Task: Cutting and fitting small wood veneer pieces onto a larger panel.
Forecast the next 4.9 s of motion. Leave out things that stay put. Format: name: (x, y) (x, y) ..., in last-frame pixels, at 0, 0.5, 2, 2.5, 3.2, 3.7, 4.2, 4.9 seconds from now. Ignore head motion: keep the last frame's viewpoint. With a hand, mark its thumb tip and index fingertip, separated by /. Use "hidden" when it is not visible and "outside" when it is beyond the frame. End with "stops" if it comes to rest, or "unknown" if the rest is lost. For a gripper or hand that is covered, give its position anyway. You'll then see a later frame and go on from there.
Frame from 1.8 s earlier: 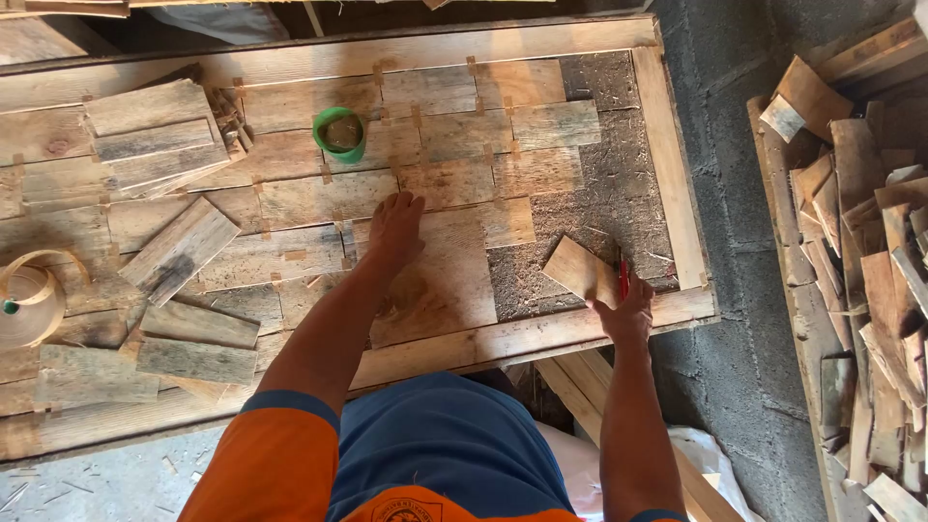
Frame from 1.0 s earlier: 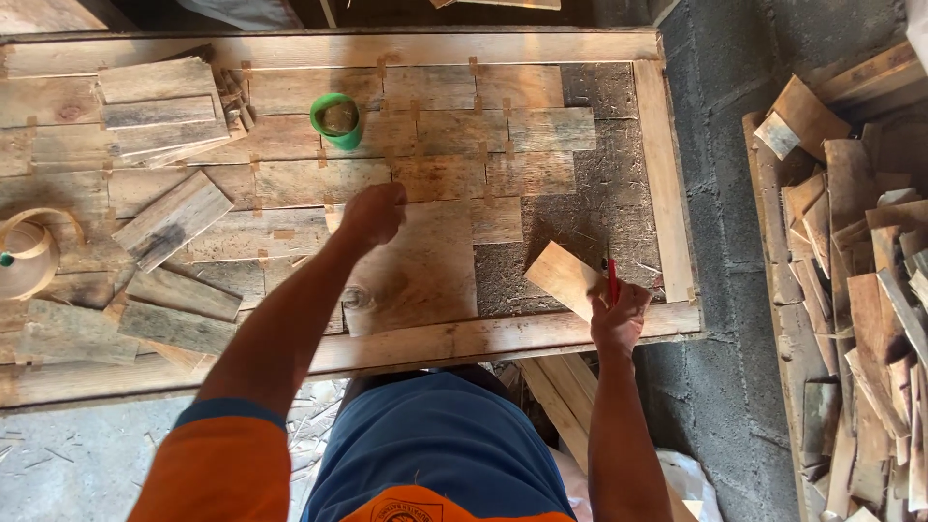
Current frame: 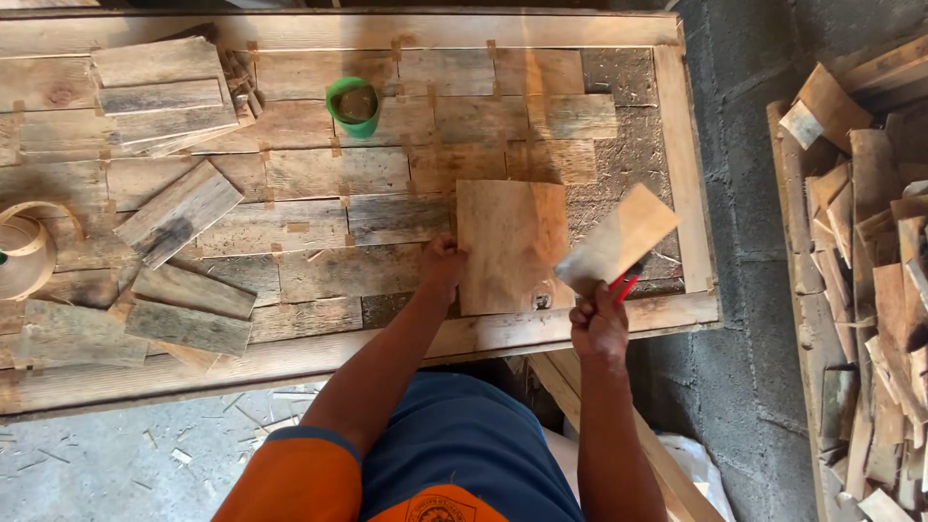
red utility knife: (628, 283) (537, 249) (523, 250) stops
small rectangular wood template piece: (619, 239) (499, 231) (489, 234) stops
large veneer sheet with a knot: (512, 246) (523, 243) (538, 240) stops
left hand: (471, 246)/(465, 241) (459, 246)/(459, 241) (456, 250)/(465, 230) (457, 254)/(464, 227) (457, 255)/(464, 224) (468, 267)/(465, 223) (468, 257)/(463, 232) (472, 215)/(488, 179)
right hand: (604, 284)/(604, 286) (519, 265)/(521, 270) (505, 264)/(513, 274) (505, 264)/(513, 272) (504, 261)/(513, 273) (504, 260)/(513, 271) (509, 272)/(519, 274) (507, 270)/(522, 260)

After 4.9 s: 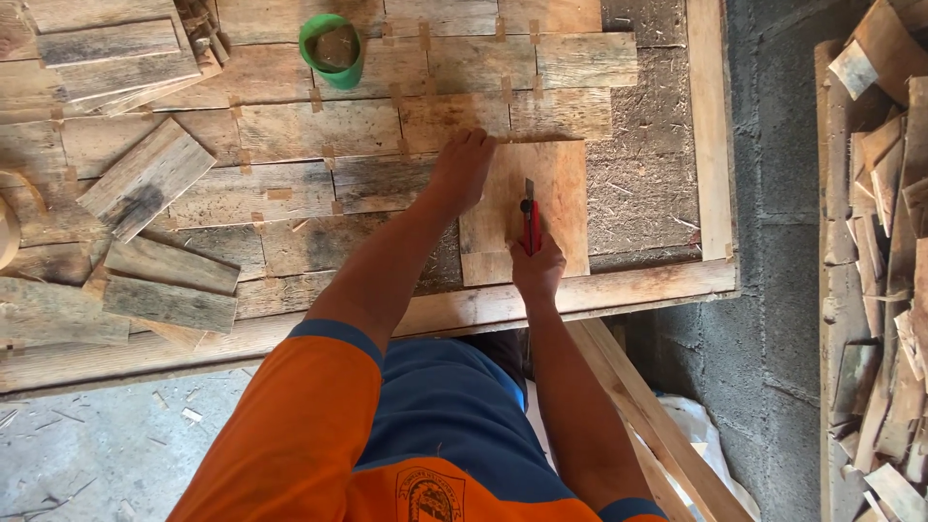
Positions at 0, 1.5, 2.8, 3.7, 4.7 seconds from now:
red utility knife: (531, 222) (557, 206) (509, 180) (514, 197) (520, 242)
left hand: (473, 182)/(490, 141) (485, 234)/(484, 180) (484, 235)/(492, 172) (486, 237)/(495, 177) (492, 242)/(497, 177)
right hand: (511, 242)/(528, 230) (555, 221)/(559, 207) (516, 213)/(517, 164) (517, 226)/(522, 184) (522, 271)/(527, 228)

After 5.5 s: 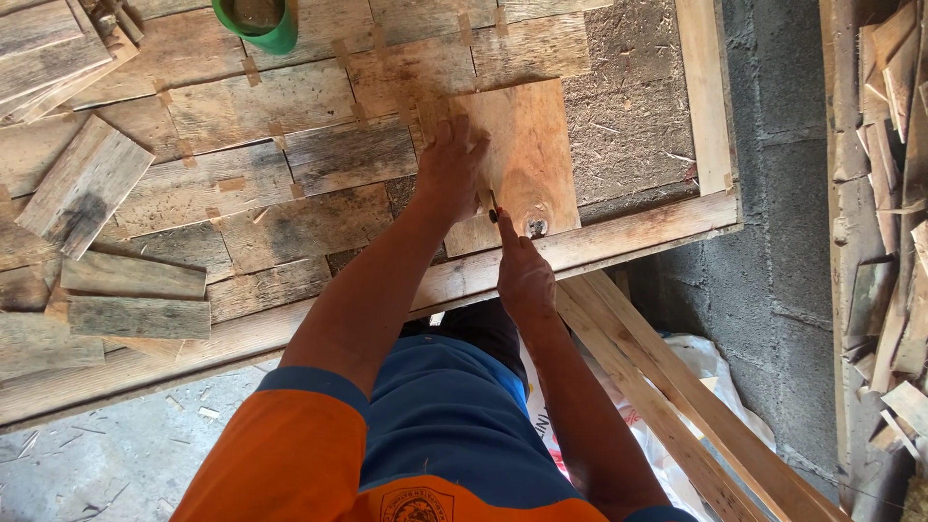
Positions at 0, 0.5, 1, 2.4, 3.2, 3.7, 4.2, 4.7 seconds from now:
red utility knife: (499, 223) (501, 239) (503, 247) (507, 273) (516, 271) (486, 131) (482, 128) (477, 126)
left hand: (470, 206)/(485, 134) (467, 202)/(485, 135) (469, 203)/(487, 134) (472, 209)/(484, 133) (462, 197)/(483, 133) (466, 200)/(463, 125) stops
right hand: (507, 254)/(507, 209) (509, 274)/(510, 227) (512, 284)/(511, 236) (517, 310)/(516, 263) (534, 301)/(525, 259) (492, 165)/(496, 116) (490, 163)/(490, 109) (492, 163)/(487, 107)

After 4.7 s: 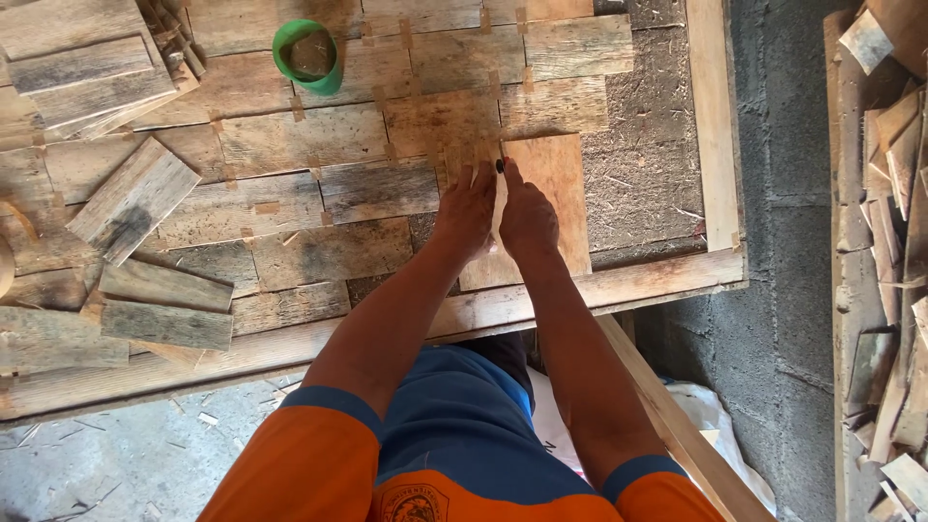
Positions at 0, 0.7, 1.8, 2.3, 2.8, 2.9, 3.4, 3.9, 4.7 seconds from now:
red utility knife: (505, 174) (508, 225) (519, 294) (527, 311) (599, 267) (613, 250) (624, 247) (706, 212) (657, 209)
large veneer sheet with a knot: (550, 204) (550, 204) (550, 204) (550, 204) (550, 204) (550, 204) (563, 209) (654, 155) (659, 160)
left hand: (488, 243)/(490, 170) (484, 244)/(488, 174) (483, 234)/(512, 177) (489, 239)/(516, 177) (485, 233)/(514, 180) (485, 231)/(514, 178) (485, 237)/(498, 171) (482, 212)/(497, 167) (476, 203)/(491, 183)
right hand: (515, 208)/(515, 157) (518, 258)/(515, 209) (527, 332)/(526, 282) (536, 343)/(532, 296) (584, 282)/(604, 261) (590, 262)/(612, 246) (602, 264)/(614, 260) (676, 218)/(693, 218) (519, 230)/(535, 221)

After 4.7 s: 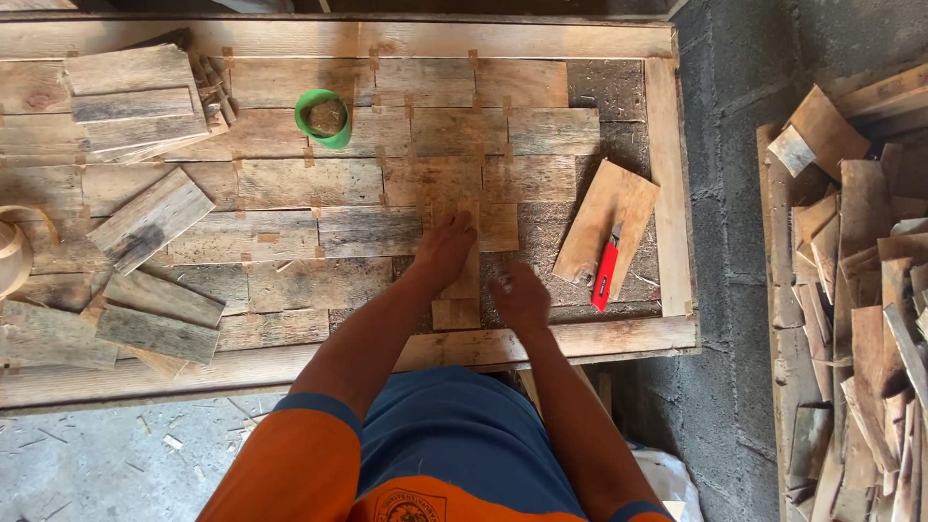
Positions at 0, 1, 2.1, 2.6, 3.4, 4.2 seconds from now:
small rectangular wood template piece: (455, 249) (457, 246) (455, 222) (503, 272) (513, 290) (482, 258)
narrow veneer strip: (455, 271) (459, 259) (475, 227) (517, 280) (511, 306) (496, 265)
left hand: (452, 253)/(467, 236) (454, 209)/(463, 191) (409, 218)/(407, 213) (468, 279)/(460, 267) (514, 303)/(493, 259) (438, 265)/(428, 253)
right hand: (489, 281)/(504, 274) (465, 279)/(487, 272) (530, 254)/(577, 242) (531, 279)/(547, 267) (506, 300)/(516, 293) (517, 260)/(520, 256)

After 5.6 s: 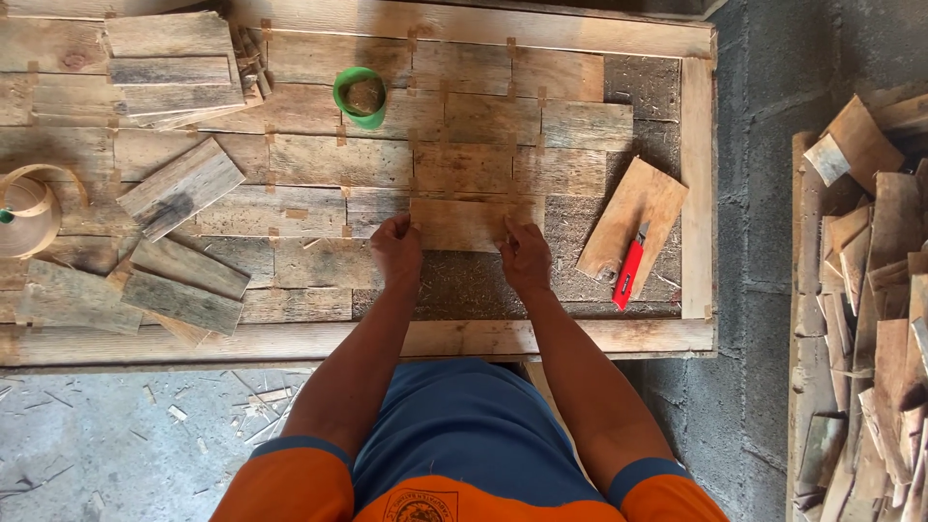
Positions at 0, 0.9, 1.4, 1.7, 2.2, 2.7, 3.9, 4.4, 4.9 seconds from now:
red utility knife: (631, 268) (631, 268) (631, 268) (631, 268) (636, 256) (558, 245) (511, 237) (510, 256) (511, 273)
left hand: (417, 223)/(411, 216) (412, 225)/(390, 212) (476, 245)/(479, 223) (493, 246)/(496, 233) (495, 229)/(490, 219) (484, 242)/(486, 233) (488, 253)/(490, 238) stops
right hand: (498, 245)/(506, 216) (498, 247)/(507, 215) (500, 247)/(507, 216) (505, 242)/(511, 215) (622, 256)/(655, 256) (554, 252)/(553, 236) (515, 248)/(512, 227) (515, 272)/(511, 248) (518, 291)/(517, 264)

